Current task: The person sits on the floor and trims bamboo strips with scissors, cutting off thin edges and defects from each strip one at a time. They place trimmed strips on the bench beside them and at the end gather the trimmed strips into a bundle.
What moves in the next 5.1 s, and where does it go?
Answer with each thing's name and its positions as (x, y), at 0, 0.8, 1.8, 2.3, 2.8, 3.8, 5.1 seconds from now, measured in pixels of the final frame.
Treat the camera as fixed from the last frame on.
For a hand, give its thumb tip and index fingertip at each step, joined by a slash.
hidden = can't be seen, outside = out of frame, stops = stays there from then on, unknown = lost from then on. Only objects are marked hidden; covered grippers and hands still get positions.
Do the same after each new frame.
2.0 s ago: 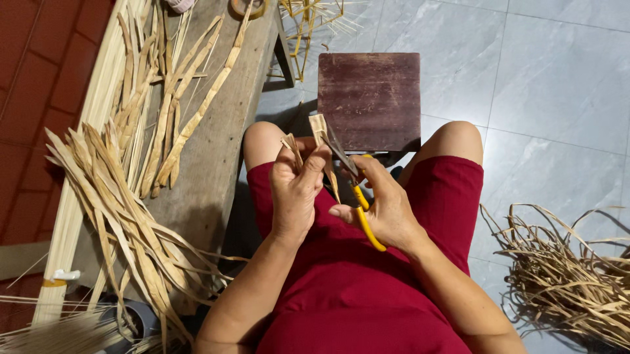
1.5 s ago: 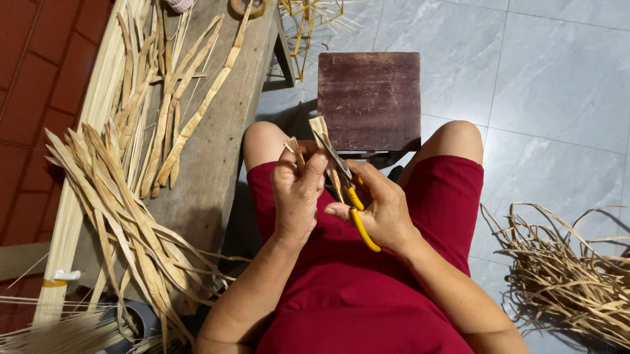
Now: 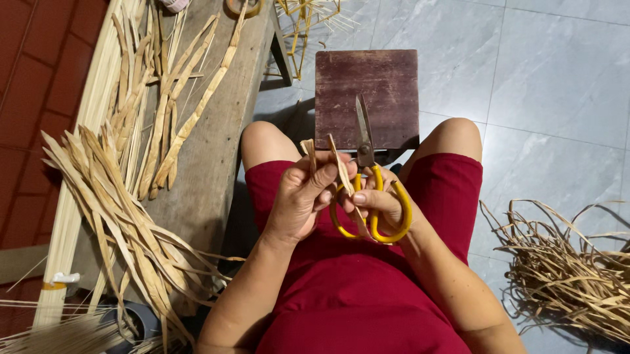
yellow-handled scissors: (367, 165) (356, 190) (366, 175) (368, 176) (357, 176) (379, 173) (384, 146)
tan bamboo strip: (348, 187) (338, 184) (343, 191) (245, 209) outside hidden hidden
thin tan bamboo strip: (310, 154) (300, 153) (303, 155) (210, 222) (235, 223) (286, 223) (338, 237)
left hand: (329, 167)/(342, 161) (326, 161)/(324, 161) (329, 165)/(327, 164) (164, 159)/(186, 163) outside (311, 173)/(321, 159) (348, 177)/(351, 181)
right hand: (354, 195)/(345, 190) (337, 213)/(339, 179) (349, 197)/(348, 173) (350, 192)/(351, 174) (342, 190)/(341, 175) (354, 197)/(366, 156) (360, 169)/(369, 140)

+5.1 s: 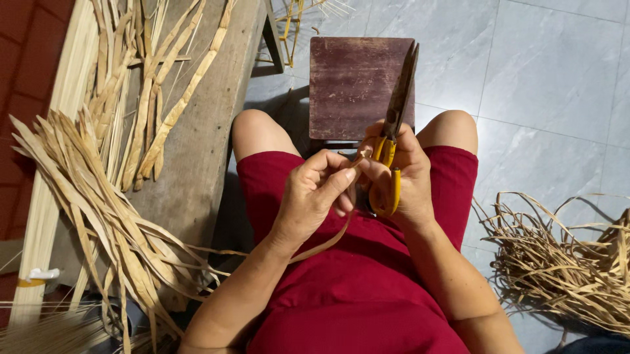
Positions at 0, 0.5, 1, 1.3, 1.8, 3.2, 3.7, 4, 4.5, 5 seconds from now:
yellow-handled scissors: (389, 138) (355, 192) (351, 192) (354, 190) (367, 173) (355, 190) (356, 188) (367, 174) (511, 83) (456, 93)
thin tan bamboo strip: (340, 233) (322, 222) (327, 226) (334, 229) (337, 238) (329, 227) (331, 230) (323, 220) (376, 156) (206, 108)
left hand: (351, 170)/(354, 174) (319, 154)/(321, 151) (316, 153)/(319, 153) (326, 162)/(327, 163) (329, 168)/(343, 161) (331, 160)/(330, 159) (336, 163)/(335, 163) (345, 162)/(342, 161) (330, 191)/(340, 191) (88, 164)/(100, 165)
right hand: (364, 162)/(373, 131) (335, 218)/(343, 168) (334, 214)/(338, 174) (339, 214)/(342, 177) (350, 203)/(342, 175) (341, 215)/(338, 183) (349, 205)/(342, 186) (339, 188)/(349, 163) (475, 84)/(490, 73) (436, 97)/(447, 83)

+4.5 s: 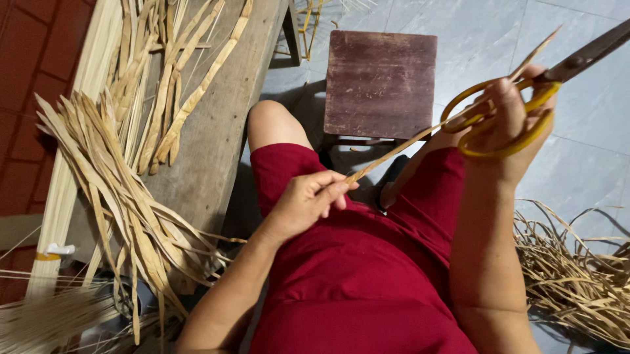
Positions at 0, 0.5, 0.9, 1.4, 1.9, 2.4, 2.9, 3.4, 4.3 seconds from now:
yellow-handled scissors: (541, 84) (482, 93) (449, 106) (397, 125) (370, 142) (379, 155) (409, 153) (401, 164) (394, 150)
thin tan bamboo strip: (394, 152) (227, 95) (7, 167) hidden hidden hidden hidden hidden hidden
long wide tan bamboo strip: (204, 84) (204, 84) (204, 84) (204, 84) (208, 66) (288, 187) (362, 169) (360, 161) (359, 161)
left hand: (345, 185)/(355, 186) (111, 144)/(122, 145) (37, 219)/(47, 217) (145, 165)/(135, 159) (167, 145)/(158, 144) (259, 206)/(230, 183) (356, 175)/(340, 164) (359, 173)/(351, 169) (352, 169)/(349, 161)
right hand: (503, 83)/(519, 73) (459, 96)/(472, 82) (430, 112)/(439, 96) (380, 135)/(384, 116) (357, 156)/(361, 131) (356, 180)/(367, 140) (373, 180)/(395, 140) (373, 174)/(392, 146) (359, 170)/(382, 134)

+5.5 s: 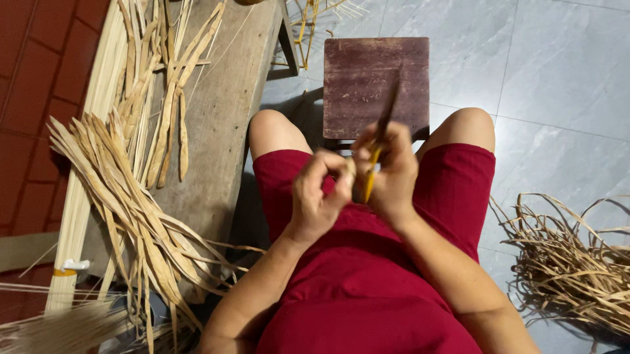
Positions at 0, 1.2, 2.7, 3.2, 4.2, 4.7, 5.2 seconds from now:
yellow-handled scissors: (376, 149) (605, 153) (375, 171) (373, 172) (378, 166) (379, 171) (376, 173)
long wide tan bamboo strip: (349, 169) hidden (324, 141) (324, 142) (328, 147) (326, 146) (308, 143)
tan bamboo strip with frayed end: hidden (489, 163) (348, 144) (350, 145) (357, 157) (355, 156) (343, 166)
right hand: (358, 146)/(371, 131) (622, 122)/(619, 118) (354, 194)/(358, 149) (357, 188)/(355, 163) (371, 180)/(364, 167) (363, 184)/(360, 163) (359, 190)/(357, 160)

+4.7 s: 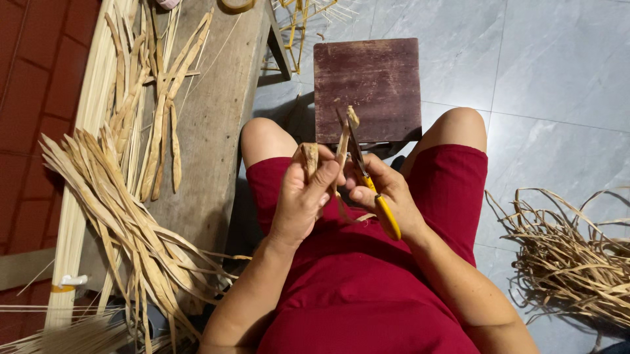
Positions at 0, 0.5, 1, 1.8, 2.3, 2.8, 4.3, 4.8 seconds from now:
yellow-handled scissors: (366, 179) (364, 181) (359, 186) (371, 167) (355, 186) (347, 180) (428, 136) (422, 142)
long wide tan bamboo strip: (310, 158) (293, 155) (298, 154) (297, 157) (83, 234) outside (371, 174) (369, 180)
tan bamboo strip with frayed end: (340, 167) (329, 177) (336, 177) (337, 176) (182, 212) outside hidden hidden
left hand: (334, 164)/(332, 158) (324, 156)/(325, 155) (328, 157)/(331, 157) (328, 159)/(330, 163) outside outside (362, 185)/(363, 173) (363, 194)/(359, 194)
right hand: (351, 193)/(347, 171) (347, 199)/(344, 169) (343, 203)/(341, 178) (343, 196)/(351, 171) (337, 207)/(337, 184) (334, 197)/(333, 181) (394, 157)/(411, 125) (390, 158)/(402, 133)

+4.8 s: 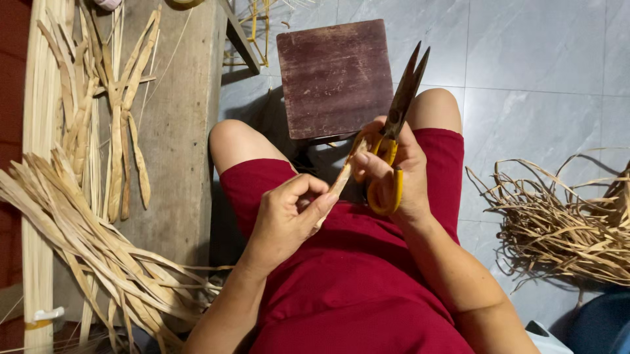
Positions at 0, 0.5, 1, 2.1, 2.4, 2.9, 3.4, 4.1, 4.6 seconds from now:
yellow-handled scissors: (391, 136) (343, 181) (337, 186) (348, 168) (344, 179) (334, 192) (337, 193) (331, 194) (346, 179)
long wide tan bamboo strip: (341, 181) (314, 198) (319, 204) (333, 215) (313, 210) (315, 217) (317, 219) stops
left hand: (335, 196)/(332, 197) (304, 158)/(305, 157) (308, 164)/(310, 170) (304, 179)/(326, 167) (306, 172)/(311, 167) (305, 166)/(306, 166) (305, 166)/(306, 167) (308, 174)/(307, 172) (321, 172)/(319, 165)
right hand: (359, 156)/(369, 127) (320, 209)/(324, 155) (318, 213)/(319, 170) (336, 196)/(325, 171) (334, 202)/(324, 166) (317, 218)/(314, 177) (322, 216)/(320, 184) (320, 216)/(319, 192) (324, 195)/(329, 171)

